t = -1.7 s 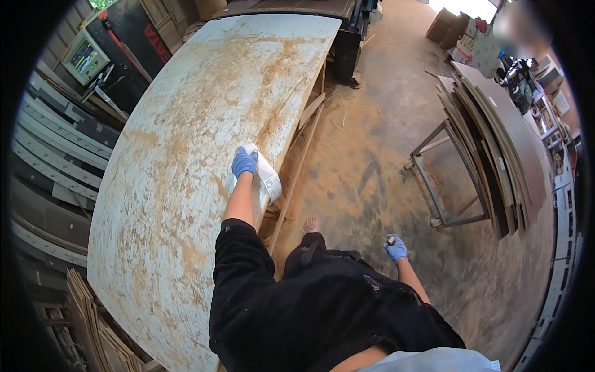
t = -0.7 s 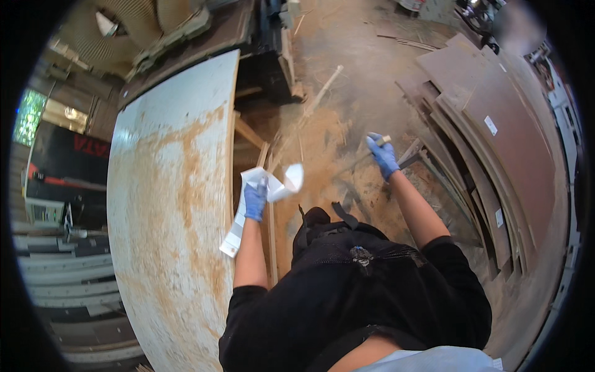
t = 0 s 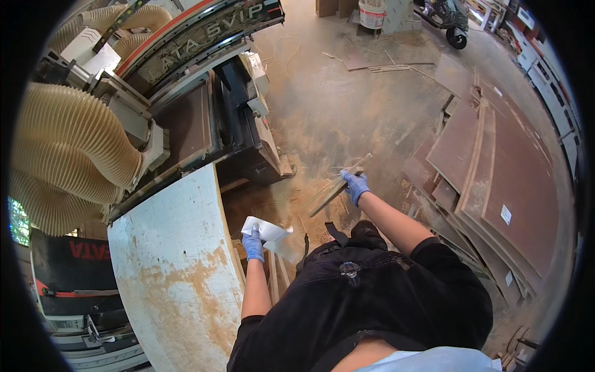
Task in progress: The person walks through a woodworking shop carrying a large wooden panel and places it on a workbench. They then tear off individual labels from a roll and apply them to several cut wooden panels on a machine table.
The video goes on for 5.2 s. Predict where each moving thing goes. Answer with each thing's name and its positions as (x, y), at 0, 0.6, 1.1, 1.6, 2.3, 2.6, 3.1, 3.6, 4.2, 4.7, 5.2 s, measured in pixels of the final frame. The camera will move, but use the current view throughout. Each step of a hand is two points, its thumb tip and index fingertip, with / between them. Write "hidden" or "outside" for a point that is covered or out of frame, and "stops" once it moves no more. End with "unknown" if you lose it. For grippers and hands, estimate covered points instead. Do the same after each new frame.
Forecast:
white label backing strip: (270, 232) (249, 190) (241, 176) (230, 219) (233, 225) (239, 219) (216, 216) (220, 201) (208, 185) (215, 169) (243, 125)
small white printed label: hidden hidden hidden hidden hidden hidden (220, 213) (203, 168) (195, 145) (191, 131) (191, 131)
left hand: (255, 224)/(255, 223) (244, 187)/(242, 189) (227, 173)/(224, 175) (199, 229)/(195, 230) (189, 248)/(186, 247) (190, 244)/(186, 241) (203, 216)/(200, 212) (200, 209)/(197, 210) (198, 189)/(197, 193) (214, 167)/(211, 170) (250, 122)/(245, 124)
right hand: (342, 171)/(346, 171) (395, 39)/(393, 40) (271, 174)/(260, 171) (270, 194)/(266, 198) (306, 178)/(304, 180) (311, 172)/(306, 173) (230, 205)/(219, 203) (206, 161)/(205, 160) (200, 142)/(192, 136) (228, 152)/(216, 153) (267, 115)/(264, 114)

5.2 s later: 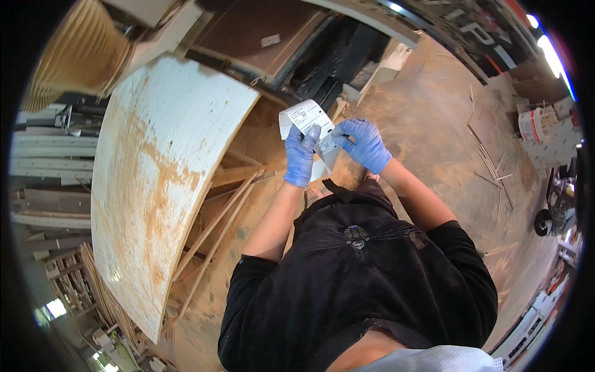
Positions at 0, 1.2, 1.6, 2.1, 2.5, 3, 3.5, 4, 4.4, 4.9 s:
white label backing strip: (307, 121) (409, 42) (380, 8) outside outside outside outside outside outside outside
small white printed label: (327, 142) (424, 53) outside outside outside stops
left hand: (316, 126)/(312, 117) (402, 33)/(400, 34) (377, 4)/(375, 10) outside/(369, 0) outside outside outside outside outside outside
right hand: (338, 140)/(338, 135) (426, 41)/(423, 39) outside outside outside outside outside outside outside outside

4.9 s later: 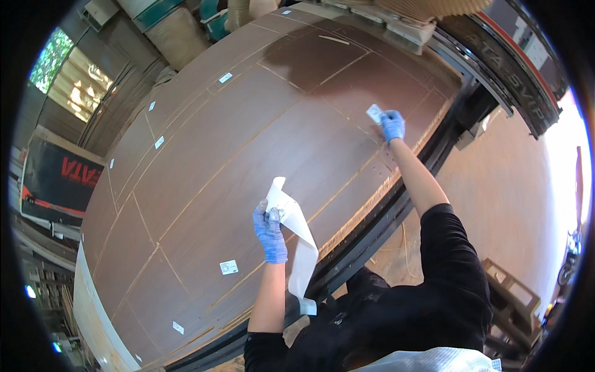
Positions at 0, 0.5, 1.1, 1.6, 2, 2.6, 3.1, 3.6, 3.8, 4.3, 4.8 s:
white label backing strip: (299, 232) (317, 222) (347, 196) (350, 173) (335, 168) (349, 173) (346, 230) (336, 287) (327, 302) (266, 311) (239, 311)
small white printed label: hidden hidden (332, 156) (349, 117) (403, 82) stops
small white printed label: hidden hidden hidden hidden hidden hidden (321, 204) (312, 231) stops
left hand: (273, 213)/(263, 205) (294, 198)/(284, 188) (322, 163)/(314, 155) (314, 146)/(311, 142) (307, 152)/(303, 147) (318, 152)/(309, 141) (325, 218)/(308, 205) (306, 309)/(286, 304) (289, 311)/(270, 309) (221, 307)/(197, 306) (170, 307)/(158, 306)
right hand: (378, 118)/(378, 116) (356, 156)/(355, 148) (339, 167)/(330, 158) (354, 120)/(352, 116) (402, 80)/(413, 77) (347, 128)/(340, 122) (328, 202)/(324, 200) (323, 235)/(320, 227) (324, 234)/(324, 220) (309, 322)/(301, 312) (313, 309)/(313, 305)

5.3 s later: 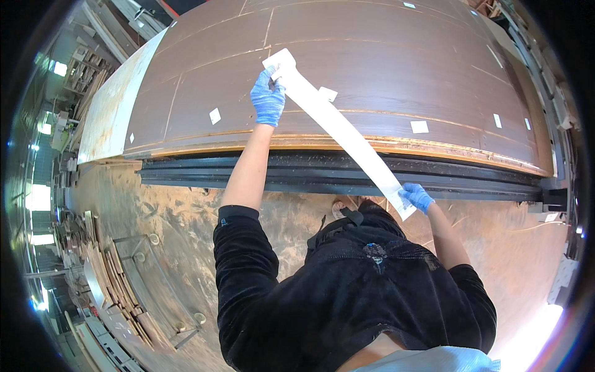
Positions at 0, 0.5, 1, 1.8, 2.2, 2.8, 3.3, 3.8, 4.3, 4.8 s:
white label backing strip: (339, 130) (387, 126) (402, 130) (395, 142) (408, 119) (316, 118) (257, 120) (254, 101) (275, 89) (256, 103)
small white printed label: hidden hidden (421, 93) (495, 146) (490, 151) stops
small white printed label: hidden hidden hidden hidden hidden hidden hidden hidden (290, 92) (326, 59)
left hand: (280, 79)/(278, 66) (377, 95)/(381, 87) (403, 110)/(413, 103) (388, 129)/(395, 120) (402, 95)/(401, 82) (307, 121)/(305, 116) (254, 125)/(260, 121) (249, 97)/(254, 94) (268, 78)/(272, 78) (252, 113)/(253, 116)
right hand: (399, 193)/(398, 194) (401, 95)/(400, 82) (424, 105)/(422, 100) (495, 147)/(499, 146) (414, 134)/(409, 122) (320, 87)/(310, 90) (273, 96)/(275, 94) (270, 124)/(265, 109) (290, 88)/(286, 86) (336, 47)/(333, 46)

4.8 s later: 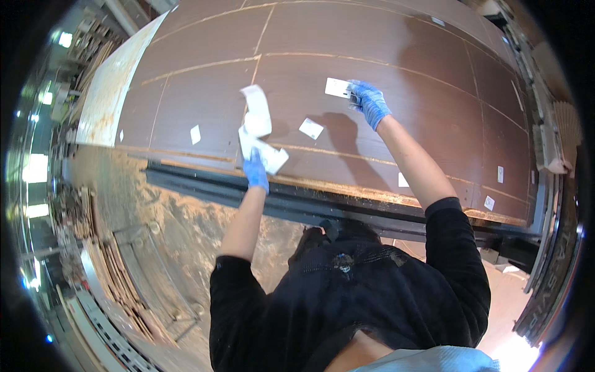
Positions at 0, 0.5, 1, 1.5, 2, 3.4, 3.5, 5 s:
white label backing strip: (258, 132) (253, 128) (259, 135) (262, 124) (263, 125) (184, 97) (183, 95) (215, 71)
small white printed label: (337, 87) (389, 57) (333, 28) stops
small white printed label: hidden hidden hidden hidden (295, 145) (232, 43) (234, 40) (194, 42)
left hand: (253, 145)/(255, 144) (255, 148)/(255, 147) (261, 146)/(264, 146) (267, 133)/(272, 132) (269, 129)/(272, 130) (180, 108)/(180, 110) (180, 108)/(180, 110) (226, 83)/(230, 77)
right hand: (351, 85)/(348, 82) (396, 55)/(395, 53) (382, 79)/(383, 67) (289, 149)/(285, 136) (293, 153)/(289, 148) (216, 46)/(220, 44) (217, 43)/(221, 40) (238, 91)/(237, 83)

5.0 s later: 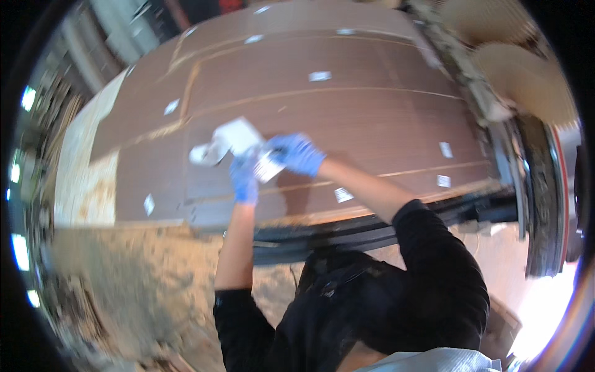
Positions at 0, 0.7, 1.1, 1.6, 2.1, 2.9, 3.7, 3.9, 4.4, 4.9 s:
white label backing strip: (237, 139) (282, 156) (269, 174) (269, 168) (227, 254) (222, 309) (185, 241) (193, 241) (189, 267) (206, 290)
long narrow brown panel: (302, 203) (302, 203) (302, 203) (302, 203) (302, 203) (220, 204) (206, 211) (219, 217) (225, 243) (229, 251)
small brown panel: (450, 180) (450, 180) (450, 180) (450, 180) (450, 180) (450, 180) (450, 180) (450, 180) (414, 188) (376, 172)
small white printed label: (343, 194) (343, 194) (343, 194) (343, 194) (343, 194) hidden (253, 202) (242, 213) (232, 245) (235, 246)
small white printed label: (268, 164) (351, 144) (406, 81) (410, 81) (400, 69) (400, 69) hidden hidden hidden hidden
left hand: (254, 151)/(251, 144) (308, 168)/(305, 166) (299, 192)/(289, 190) (297, 187)/(286, 185) (261, 278)/(256, 275) (220, 307)/(219, 304) (167, 228)/(179, 221) (177, 222)/(192, 216) (172, 249)/(185, 241) (183, 281)/(192, 267)
right hand: (273, 156)/(266, 149) (369, 139)/(367, 137) (418, 80)/(416, 78) (404, 87)/(406, 80) (338, 201)/(329, 185) (263, 215)/(250, 189) (216, 231)/(204, 206) (208, 239)/(201, 215) (376, 207)/(382, 181) (376, 190)/(369, 157)

